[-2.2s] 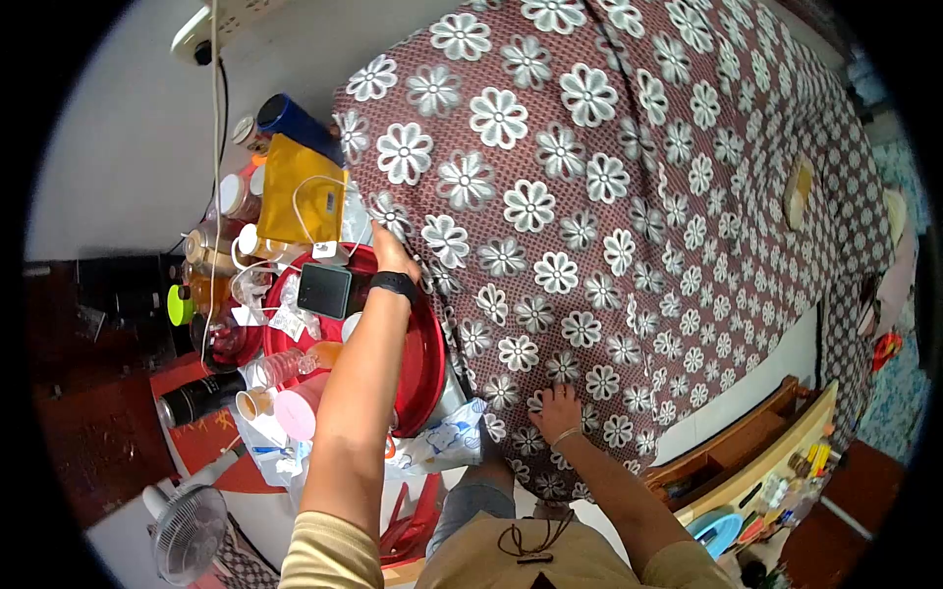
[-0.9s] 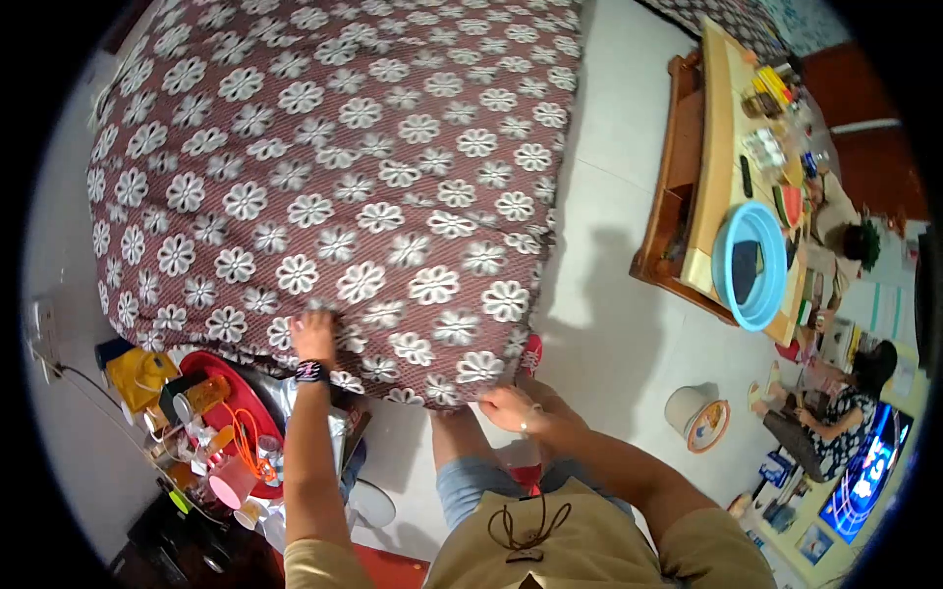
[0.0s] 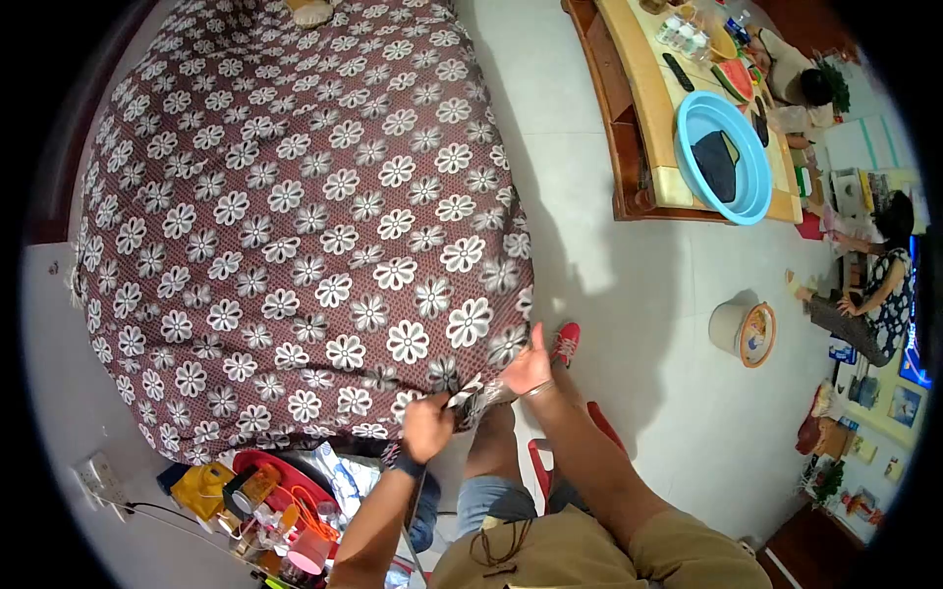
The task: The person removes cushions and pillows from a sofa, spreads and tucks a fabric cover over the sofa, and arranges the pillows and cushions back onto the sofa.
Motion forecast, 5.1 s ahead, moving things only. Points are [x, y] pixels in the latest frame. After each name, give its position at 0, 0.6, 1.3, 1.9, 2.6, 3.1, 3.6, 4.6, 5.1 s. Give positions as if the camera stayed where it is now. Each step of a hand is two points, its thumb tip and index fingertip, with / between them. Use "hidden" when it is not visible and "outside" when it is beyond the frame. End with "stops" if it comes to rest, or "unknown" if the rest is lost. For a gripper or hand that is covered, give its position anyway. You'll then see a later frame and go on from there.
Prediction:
maroon floral sofa cover: [302, 221] [341, 148] [298, 130] [275, 123] [218, 88] [199, 101] [173, 102] [137, 128] [131, 127]
left hand: [447, 409]/[449, 400] [455, 391]/[451, 370] [449, 260]/[442, 262] [376, 297]/[377, 295] [173, 162]/[168, 195] [144, 196]/[151, 206] [143, 198]/[145, 207] [94, 188]/[85, 202] [92, 195]/[84, 204]
right hand: [533, 322]/[491, 318] [519, 498]/[497, 467] [566, 308]/[557, 302] [491, 54]/[497, 56] outside/[270, 3] [173, 54]/[178, 49] [140, 87]/[131, 87] [124, 82]/[113, 93] [99, 115]/[99, 106]

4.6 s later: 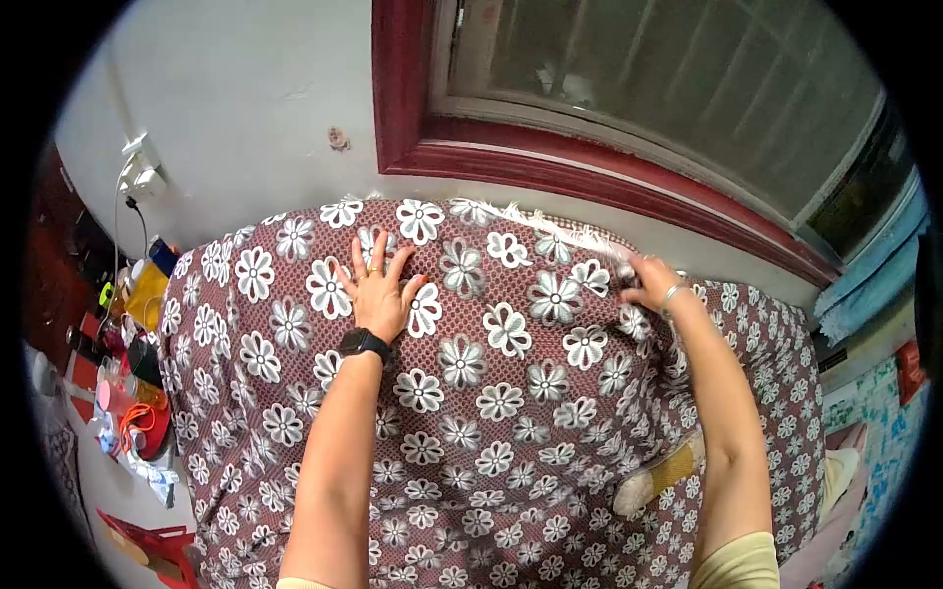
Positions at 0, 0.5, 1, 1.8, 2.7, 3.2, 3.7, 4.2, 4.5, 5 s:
maroon floral sofa cover: [479, 398] [487, 387] [561, 388] [599, 435] [604, 422] [574, 412] [599, 383] [624, 369] [627, 370] [615, 384]
left hand: [422, 280]/[409, 252] [410, 276]/[400, 255] [470, 255]/[457, 222] [495, 289]/[495, 259] [522, 295]/[489, 265] [527, 297]/[492, 269] [524, 295]/[491, 270] [630, 248]/[618, 233] [624, 244]/[610, 239] [617, 246]/[603, 251]
right hand: [632, 300]/[628, 266] [594, 245]/[622, 230] [583, 262]/[607, 258] [677, 391]/[685, 368] [678, 329]/[692, 300] [716, 290]/[720, 290] [693, 279]/[702, 270] [635, 262]/[634, 254] [654, 254]/[633, 254] [625, 255]/[614, 247]

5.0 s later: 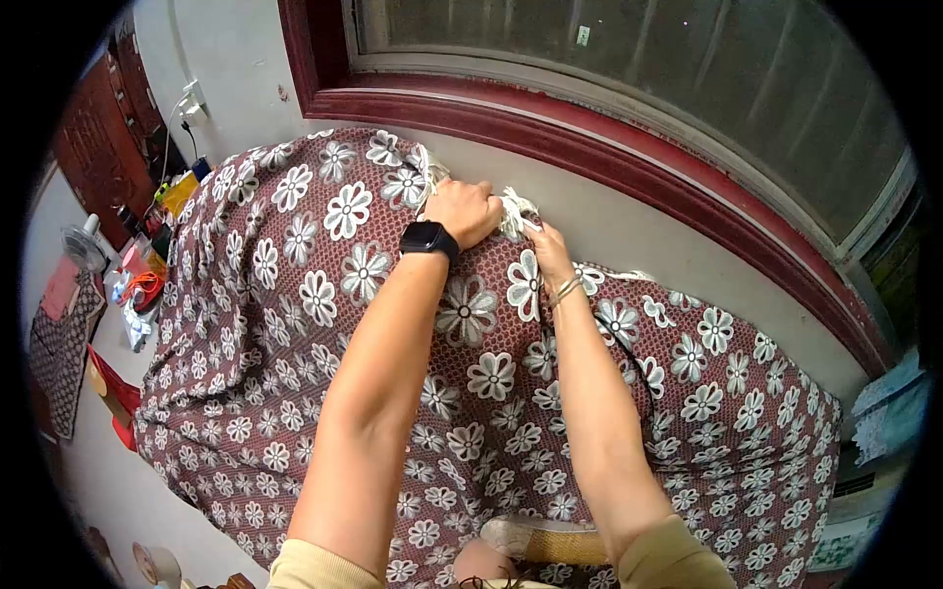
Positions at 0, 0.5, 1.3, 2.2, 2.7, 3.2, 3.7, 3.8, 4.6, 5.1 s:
maroon floral sofa cover: [457, 383] [468, 361] [408, 342] [420, 318] [405, 321] [400, 342] [388, 327] [381, 329] [300, 273] [317, 237]
left hand: [489, 201]/[475, 206] [491, 201]/[482, 204] [402, 174]/[366, 148] [378, 80]/[367, 84] [391, 165]/[382, 173] [379, 169]/[381, 169] [364, 166]/[357, 152] [352, 172]/[344, 158] [263, 159]/[257, 155] [269, 118]/[263, 119]
right hand: [522, 224]/[516, 214] [519, 207]/[504, 213] [542, 246]/[555, 221] [573, 201]/[571, 184] [499, 216]/[496, 195] [484, 198]/[479, 207] [449, 175]/[455, 176] [451, 182]/[455, 184] [335, 164]/[359, 169] [345, 156]/[370, 165]

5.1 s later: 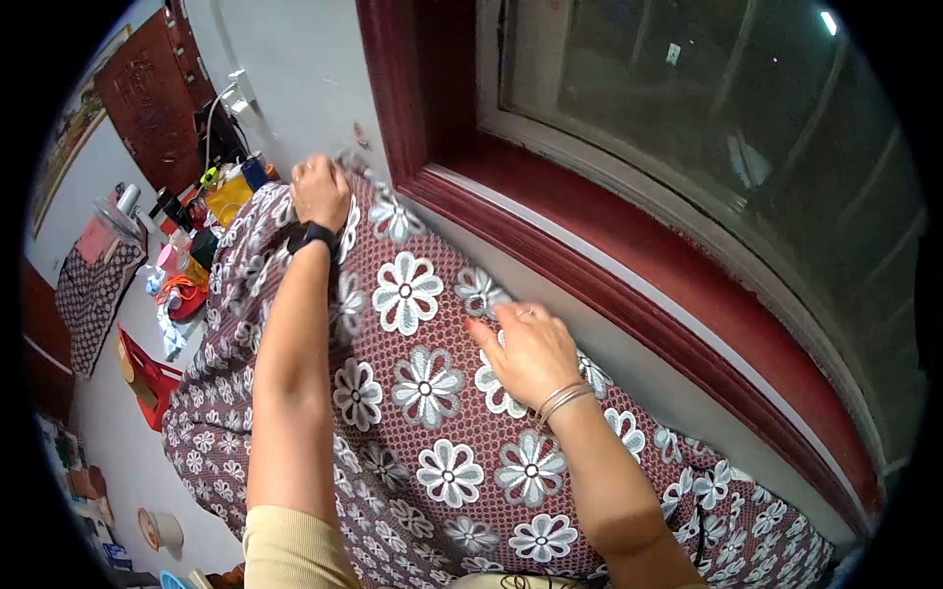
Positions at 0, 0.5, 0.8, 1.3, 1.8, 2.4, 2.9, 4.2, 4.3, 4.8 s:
maroon floral sofa cover: [420, 412] [406, 433] [408, 410] [413, 398] [483, 457] [526, 549] [462, 554] [334, 515] [322, 513] [302, 535]
left hand: [339, 168]/[329, 165] [383, 208]/[367, 207] [327, 207]/[310, 199] [319, 160]/[311, 158] [410, 253]/[402, 238] [440, 328]/[410, 288] [451, 539]/[429, 532] outside outside outside
right hand: [475, 326]/[505, 324] [465, 337]/[505, 321] [463, 333]/[505, 321] [463, 330]/[506, 327] [463, 332]/[510, 329] [683, 461]/[676, 435] [679, 483]/[692, 482] [355, 535]/[345, 513] [360, 528]/[349, 503] [367, 533]/[356, 513]

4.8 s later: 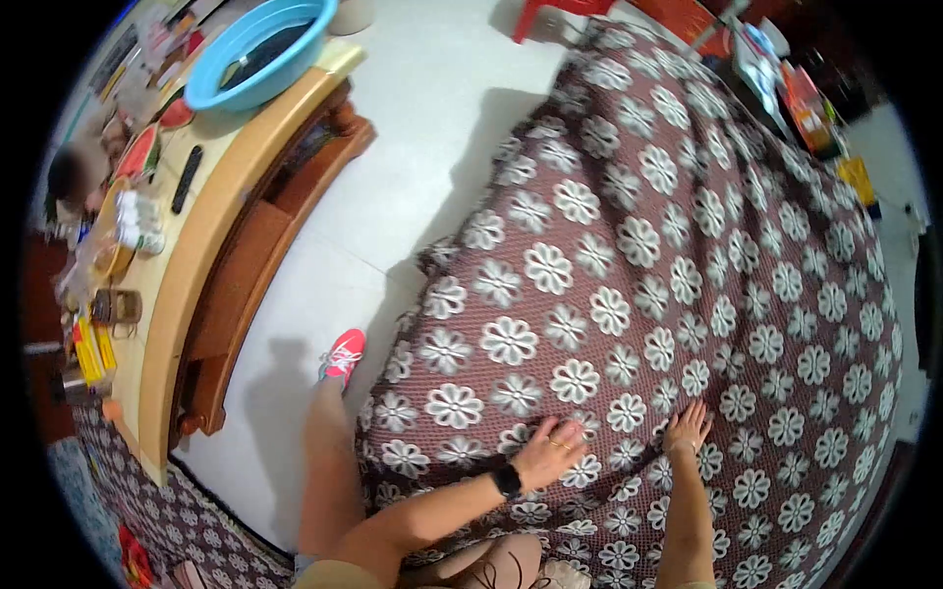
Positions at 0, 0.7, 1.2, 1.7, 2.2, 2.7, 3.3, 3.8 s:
maroon floral sofa cover: [634, 317] [624, 313] [692, 332] [678, 302] [692, 290] [663, 308] [718, 321] [819, 226]
left hand: [564, 457]/[576, 443] [396, 458]/[382, 457] [531, 350]/[547, 325] [605, 292]/[621, 270] [602, 289]/[615, 267] [330, 281]/[349, 250] [466, 190]/[488, 165] [697, 115]/[720, 123]
right hand: [672, 420]/[694, 402] [648, 508]/[654, 497] [642, 329]/[648, 301] [725, 322]/[738, 307] [577, 403]/[619, 411] [579, 401]/[621, 408] [605, 395]/[621, 409] [824, 183]/[827, 186]

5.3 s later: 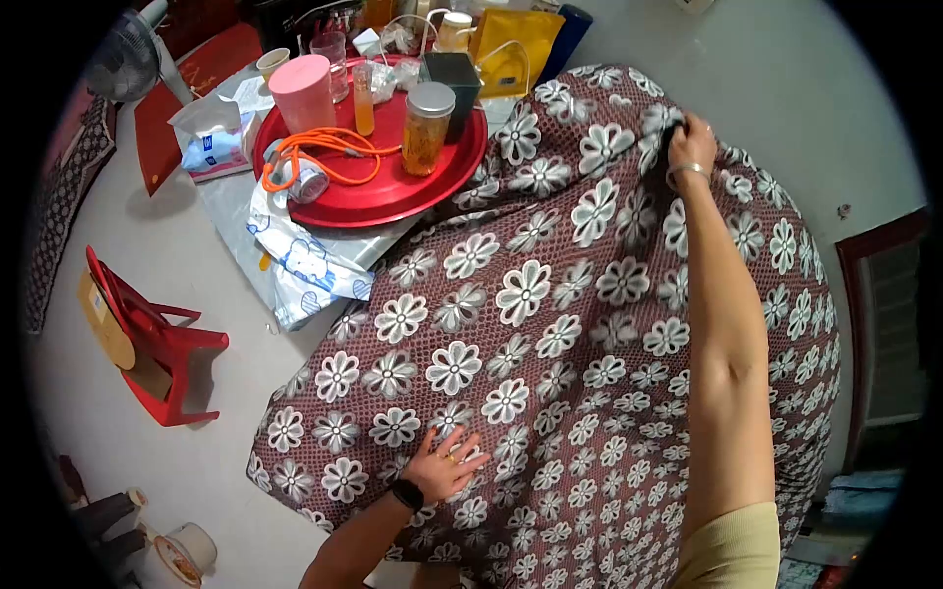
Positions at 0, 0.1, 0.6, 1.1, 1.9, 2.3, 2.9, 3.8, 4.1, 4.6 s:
maroon floral sofa cover: [575, 346] [574, 352] [588, 366] [571, 378] [551, 412] [557, 419] [567, 368] [623, 423] [629, 444] [657, 482]
left hand: [470, 476]/[486, 455] [469, 476]/[487, 458] [489, 473]/[498, 462] [470, 477]/[482, 456] [418, 541]/[426, 522] [440, 525]/[448, 507] [488, 474]/[495, 451] [507, 476]/[517, 457] [502, 506]/[512, 483] [523, 576]/[539, 556]
right hand: [668, 130]/[671, 121] [640, 146]/[653, 121] [568, 394]/[579, 386] [557, 385]/[570, 372] [468, 469]/[487, 446] [507, 443]/[505, 426] [559, 375]/[546, 359] [615, 454]/[618, 435] [544, 580]/[563, 570] outside

